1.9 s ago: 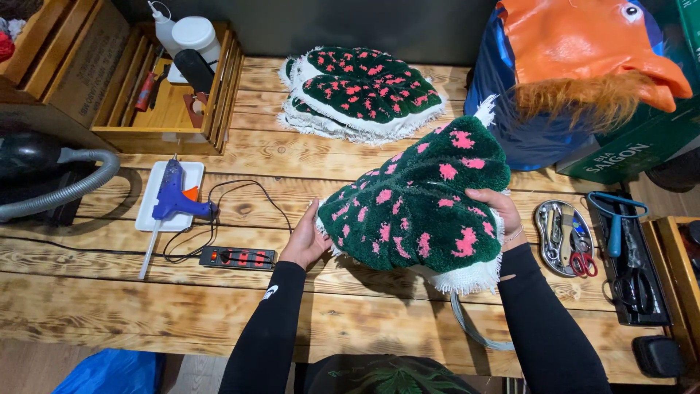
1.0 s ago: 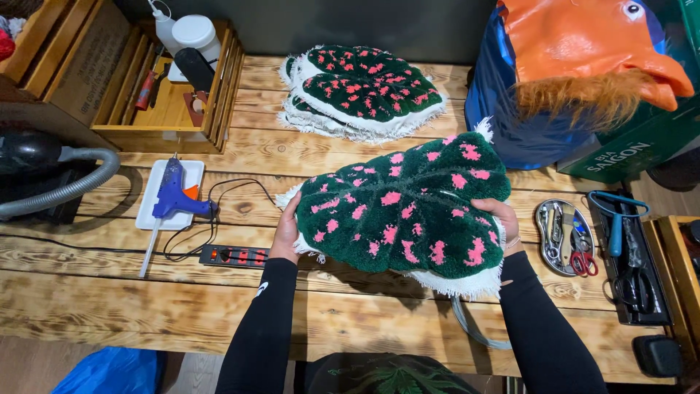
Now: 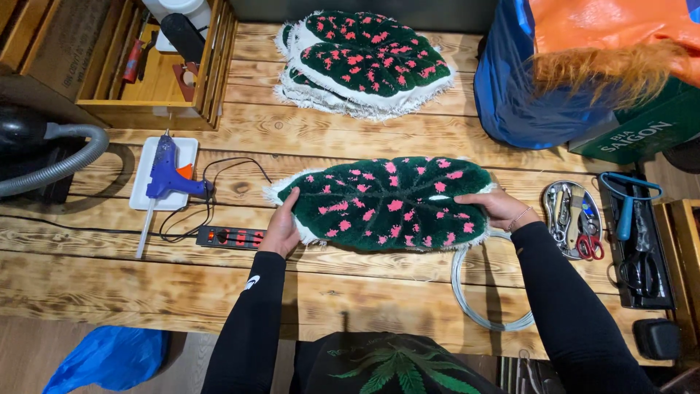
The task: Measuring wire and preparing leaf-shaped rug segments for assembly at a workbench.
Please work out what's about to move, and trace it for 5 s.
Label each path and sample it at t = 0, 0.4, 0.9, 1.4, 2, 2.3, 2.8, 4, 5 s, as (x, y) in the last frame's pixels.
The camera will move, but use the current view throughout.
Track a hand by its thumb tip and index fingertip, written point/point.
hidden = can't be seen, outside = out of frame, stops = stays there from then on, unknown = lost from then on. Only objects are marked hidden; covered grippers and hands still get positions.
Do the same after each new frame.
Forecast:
left hand: (295, 189)/(309, 186) (325, 217)/(313, 206) (327, 219)/(306, 207) stops
right hand: (460, 200)/(452, 187) (448, 202)/(460, 181) (377, 238)/(379, 214) (370, 244)/(376, 217) (375, 240)/(375, 224) (367, 242)/(374, 217) (354, 254)/(366, 219) (346, 259)/(348, 226) (373, 200)/(369, 196)

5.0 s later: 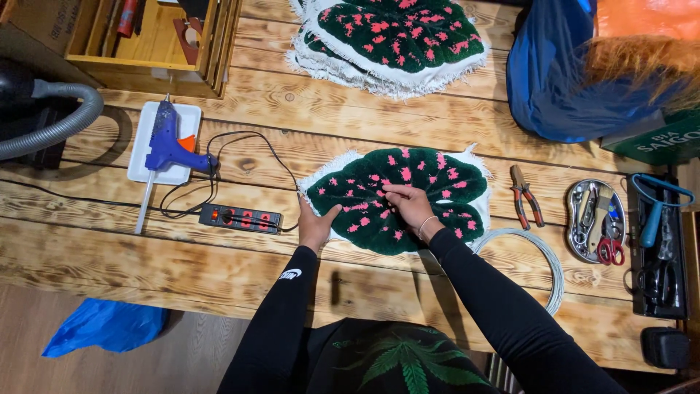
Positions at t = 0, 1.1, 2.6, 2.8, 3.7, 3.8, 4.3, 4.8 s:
left hand: (340, 206)/(314, 192) (338, 208)/(312, 192) (337, 204)/(321, 198) (336, 204)/(318, 196) (336, 202)/(319, 195) (335, 203)/(318, 196) (330, 202)/(321, 195) (323, 186)/(332, 185)
right hand: (388, 193)/(384, 187) (392, 189)/(390, 192) (433, 181)/(427, 185) (442, 183)/(444, 189) (357, 144)/(355, 130) (364, 144)/(362, 124) (430, 161)/(426, 158) (464, 175)/(475, 171)

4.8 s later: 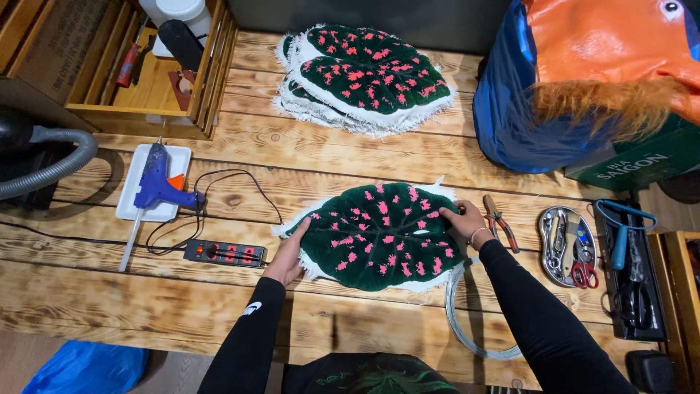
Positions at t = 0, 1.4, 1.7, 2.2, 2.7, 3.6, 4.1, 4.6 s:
green leaf-shaped rug with pink spots and white fringe: (378, 236) (385, 229) (371, 227) (364, 226) (362, 221) (362, 213) stops
left hand: (307, 220)/(317, 219) (400, 307)/(428, 282) (380, 308)/(404, 284) (374, 335)/(392, 281) (403, 224)/(401, 209) (408, 217)/(407, 205) (403, 235)/(398, 221) (404, 256)/(391, 245)
right hand: (442, 210)/(453, 206) (417, 233)/(438, 213) (416, 224)/(415, 218) (409, 227)/(420, 220) (411, 238)/(410, 221) (403, 251)/(405, 236) (412, 255)/(409, 249) (405, 251)/(405, 235)

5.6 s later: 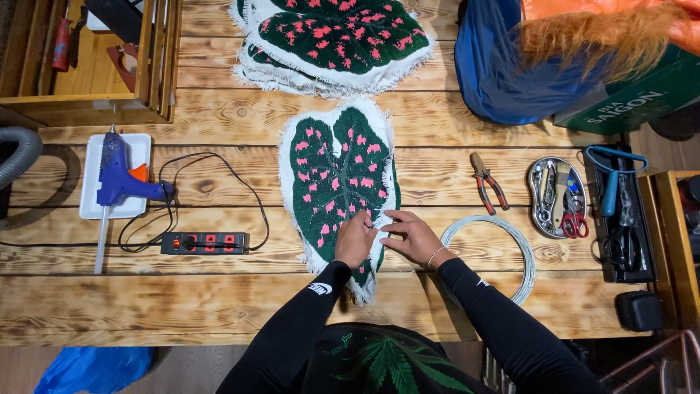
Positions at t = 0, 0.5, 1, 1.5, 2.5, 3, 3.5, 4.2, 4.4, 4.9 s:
left hand: (377, 231)/(368, 224) (368, 252)/(359, 240) (371, 254)/(363, 248) (374, 261)/(371, 254) (371, 265)/(371, 252) (365, 272)/(362, 250) (361, 272)/(355, 263) (337, 265)/(318, 272) (337, 260)/(316, 263) (344, 276)/(328, 270)
right hand: (383, 244)/(382, 231) (378, 251)/(382, 231) (378, 261)/(382, 230) (381, 252)/(380, 230) (377, 265)/(376, 257) (375, 266)/(375, 257) (370, 271)/(374, 254) (358, 279)/(368, 257) (353, 277)/(364, 255) (348, 269)/(363, 254)

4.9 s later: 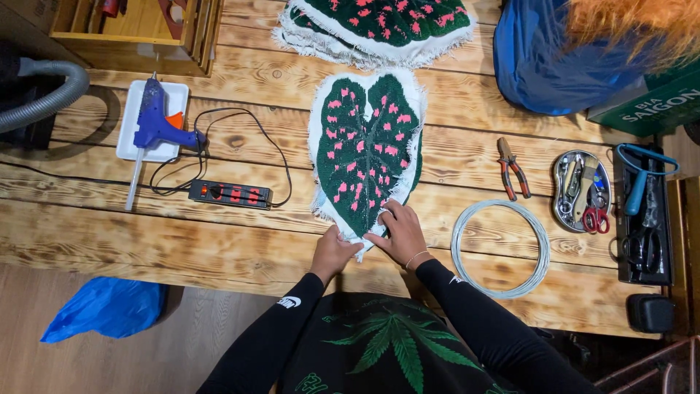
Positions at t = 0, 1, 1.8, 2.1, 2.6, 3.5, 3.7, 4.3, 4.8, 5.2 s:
left hand: (362, 244)/(347, 237) (368, 245)/(366, 237) (365, 238)/(365, 231) (363, 235)/(366, 228) (363, 234)/(363, 229) stops
right hand: (368, 236)/(384, 223) (371, 235)/(384, 227) (370, 241)/(380, 227) (368, 239)/(380, 227) (372, 240)/(377, 230) (372, 235)/(375, 233) (373, 241)/(372, 235) (367, 243)/(368, 241) (368, 258)/(364, 243) (369, 266)/(365, 242)

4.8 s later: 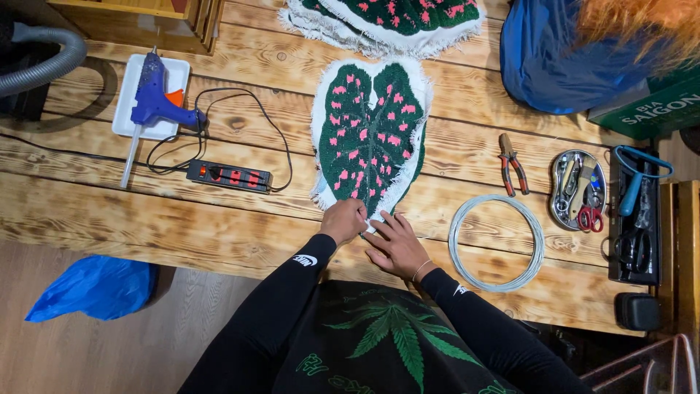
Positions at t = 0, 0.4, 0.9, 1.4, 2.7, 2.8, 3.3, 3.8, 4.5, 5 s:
left hand: (365, 227)/(361, 221) (367, 226)/(360, 220) (354, 231)/(348, 228) (350, 221)/(345, 220) (355, 212)/(355, 212) (355, 213)/(355, 211) (345, 198)/(345, 195) (344, 199)/(344, 199) (349, 212)/(342, 211) (342, 226)/(344, 211)
right hand: (370, 251)/(366, 235) (370, 259)/(367, 234) (369, 262)/(365, 231) (368, 261)/(365, 231) (355, 260)/(358, 222) (355, 260)/(358, 221) (355, 259)/(358, 221) (356, 260)/(358, 223) stops

